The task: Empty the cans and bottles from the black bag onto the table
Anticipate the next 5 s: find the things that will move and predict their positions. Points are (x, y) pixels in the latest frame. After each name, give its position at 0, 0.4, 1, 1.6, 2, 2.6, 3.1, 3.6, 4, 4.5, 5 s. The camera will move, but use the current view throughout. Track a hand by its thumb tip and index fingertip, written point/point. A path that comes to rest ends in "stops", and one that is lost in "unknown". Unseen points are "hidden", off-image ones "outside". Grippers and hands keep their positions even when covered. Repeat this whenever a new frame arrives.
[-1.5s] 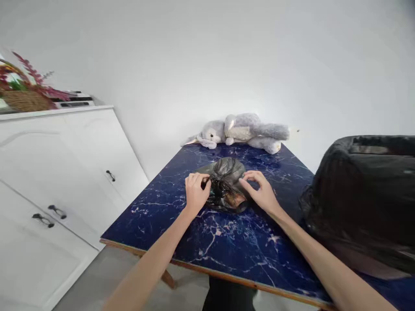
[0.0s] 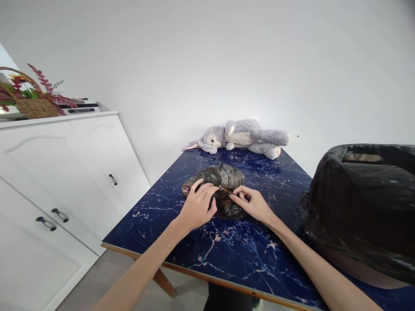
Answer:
black plastic bag: (219, 188) (219, 193) (221, 200) (226, 204) (218, 199) (220, 198) (220, 196) (222, 198) (225, 200) (215, 196) (216, 197)
orange soda can: (231, 201) (231, 201) (230, 202) (216, 182) (186, 186) (155, 189) stops
clear plastic bottle with teal cap: hidden hidden hidden hidden hidden hidden hidden (217, 188) (217, 190) (142, 195) (137, 195)
left hand: (213, 200)/(222, 192) (201, 197)/(197, 208) (221, 203)/(242, 199) (219, 194)/(216, 175) unknown
right hand: (230, 195)/(234, 198) (235, 192)/(245, 206) (233, 200)/(249, 223) (235, 196)/(252, 224) (233, 198)/(248, 219) (229, 208)/(229, 212) (237, 202)/(227, 186) (237, 203)/(230, 180) (237, 202)/(233, 180) (235, 204)/(232, 182) (236, 202)/(231, 184)

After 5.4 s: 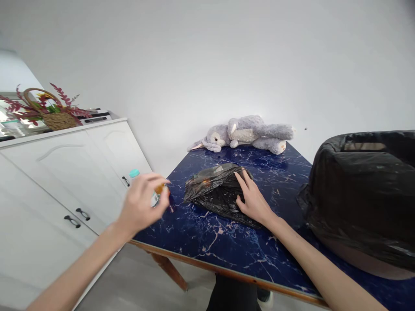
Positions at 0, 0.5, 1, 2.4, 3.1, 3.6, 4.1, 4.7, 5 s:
black plastic bag: (220, 193) (223, 191) (216, 191) (212, 197) (212, 195) (218, 193) (220, 194) stops
clear plastic bottle with teal cap: hidden hidden hidden hidden hidden hidden (221, 186) (174, 168) (173, 173)
left hand: (167, 189)/(168, 181) (212, 185)/(211, 182) unknown
right hand: (240, 195)/(236, 171) (244, 193)/(237, 171) (241, 196)/(233, 175) (236, 197)/(231, 199) (239, 201)/(229, 178) (238, 200)/(231, 177) (240, 198)/(235, 176) (247, 192)/(246, 179) (247, 193)/(245, 179)

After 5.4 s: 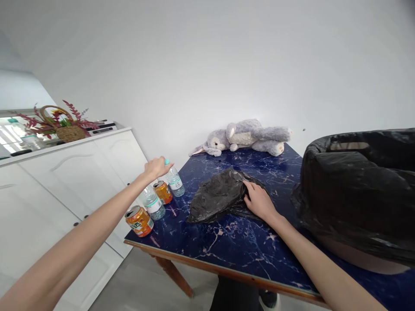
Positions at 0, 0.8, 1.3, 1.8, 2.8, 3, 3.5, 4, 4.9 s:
black plastic bag: (224, 195) (222, 195) (230, 226) (225, 214) (236, 227) (233, 237) (237, 231) (231, 225) (235, 214)
left hand: (173, 163)/(164, 163) (200, 215)/(209, 207) (214, 215)/(216, 201) (203, 213)/(204, 202) (203, 218)/(204, 213) (207, 216)/(212, 211) (201, 235)/(209, 217) (197, 284)/(204, 238) (215, 228)/(218, 209)
right hand: (247, 194)/(243, 182) (248, 194)/(244, 189) (275, 243)/(244, 220) (250, 242)/(250, 235) (292, 251)/(274, 239) (237, 241)/(224, 221) outside/(228, 256) (266, 208)/(268, 209) (230, 214)/(230, 200)

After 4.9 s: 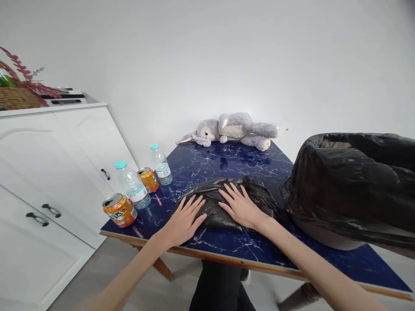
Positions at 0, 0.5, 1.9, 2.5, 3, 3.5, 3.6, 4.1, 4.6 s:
black plastic bag: (226, 204) (227, 206) (228, 224) (221, 219) (221, 218) (218, 211) (217, 211) (220, 209) (246, 182)
left hand: (205, 218)/(209, 199) (198, 247)/(196, 214) (228, 250)/(233, 219) (212, 251)/(214, 215) (199, 221)/(198, 229) (196, 204)/(197, 195) (195, 204)/(194, 193) (184, 199)/(182, 195) (183, 199)/(183, 197)
right hand: (221, 204)/(220, 190) (191, 235)/(190, 212) (233, 201)/(238, 179) (224, 244)/(223, 208) (243, 213)/(237, 210) (213, 223)/(212, 205) (214, 222)/(213, 205) (190, 248)/(199, 221) (231, 194)/(237, 185)

